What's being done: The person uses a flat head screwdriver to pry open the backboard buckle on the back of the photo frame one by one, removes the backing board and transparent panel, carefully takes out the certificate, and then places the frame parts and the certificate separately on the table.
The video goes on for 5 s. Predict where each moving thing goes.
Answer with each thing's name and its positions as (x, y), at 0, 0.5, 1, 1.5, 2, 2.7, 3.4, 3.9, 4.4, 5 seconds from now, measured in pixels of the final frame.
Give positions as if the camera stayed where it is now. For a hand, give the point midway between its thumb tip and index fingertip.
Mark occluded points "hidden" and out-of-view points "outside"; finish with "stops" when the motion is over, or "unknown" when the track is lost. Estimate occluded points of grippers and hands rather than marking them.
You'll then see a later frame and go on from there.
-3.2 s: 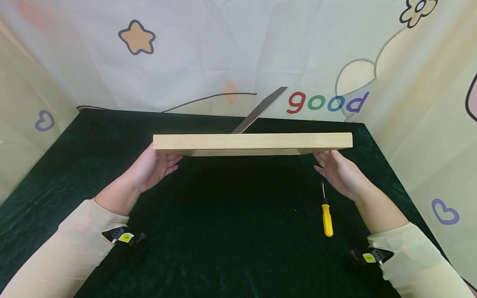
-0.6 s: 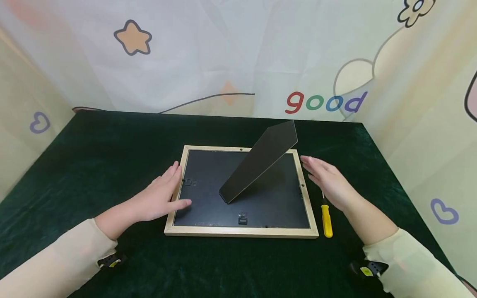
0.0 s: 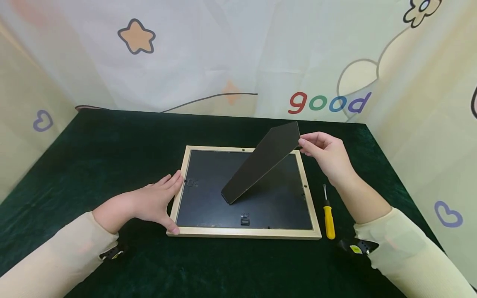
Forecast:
yellow-handled flat head screwdriver: (328, 214) (328, 214) (328, 214) (328, 214) (329, 219) (298, 170) (252, 180) (230, 181) (213, 180) (211, 180)
right hand: (298, 140) (300, 146) (297, 160) (295, 169) (320, 195) (296, 167) (250, 179) (228, 179) (213, 180) (211, 180)

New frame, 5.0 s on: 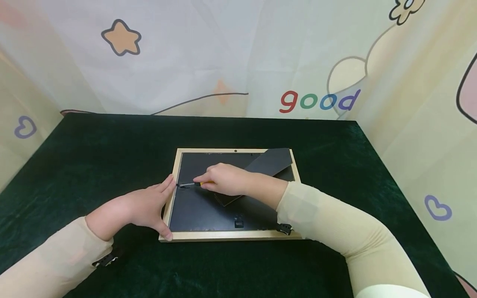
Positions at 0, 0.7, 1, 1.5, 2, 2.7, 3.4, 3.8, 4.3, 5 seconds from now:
yellow-handled flat head screwdriver: (201, 184) (196, 181) (187, 179) (195, 183) (182, 181) (188, 176) (195, 171) (229, 170) (261, 183) (267, 193)
right hand: (203, 183) (198, 180) (196, 180) (199, 182) (191, 179) (172, 180) (199, 170) (233, 164) (261, 166) (262, 177)

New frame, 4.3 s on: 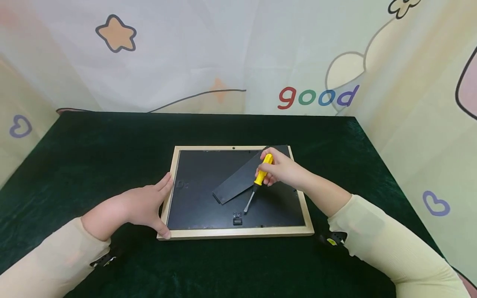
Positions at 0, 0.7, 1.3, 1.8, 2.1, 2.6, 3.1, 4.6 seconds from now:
yellow-handled flat head screwdriver: (259, 180) (265, 189) (263, 192) (268, 203) (270, 209) (285, 180) (276, 175) (289, 170)
right hand: (259, 162) (260, 174) (257, 178) (263, 191) (264, 206) (281, 171) (267, 168) (278, 165)

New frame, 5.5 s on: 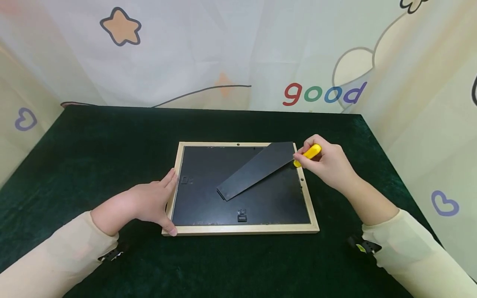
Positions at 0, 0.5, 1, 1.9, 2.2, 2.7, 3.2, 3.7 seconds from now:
yellow-handled flat head screwdriver: (300, 161) (286, 155) (269, 161) (269, 155) (266, 149) (263, 152) (265, 140) (268, 130)
right hand: (297, 154) (281, 150) (265, 165) (264, 154) (263, 151) (262, 156) (262, 141) (264, 129)

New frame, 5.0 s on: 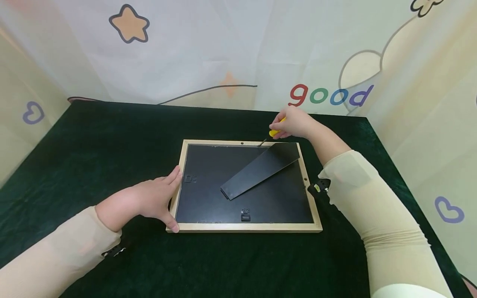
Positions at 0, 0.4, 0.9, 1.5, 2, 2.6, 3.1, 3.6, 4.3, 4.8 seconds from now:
yellow-handled flat head screwdriver: (274, 132) (282, 149) (290, 159) (311, 177) (323, 190) (331, 203) (331, 207) stops
right hand: (271, 132) (283, 150) (292, 161) (309, 178) (318, 190) (325, 202) (326, 205) (324, 202) (292, 144) (291, 144)

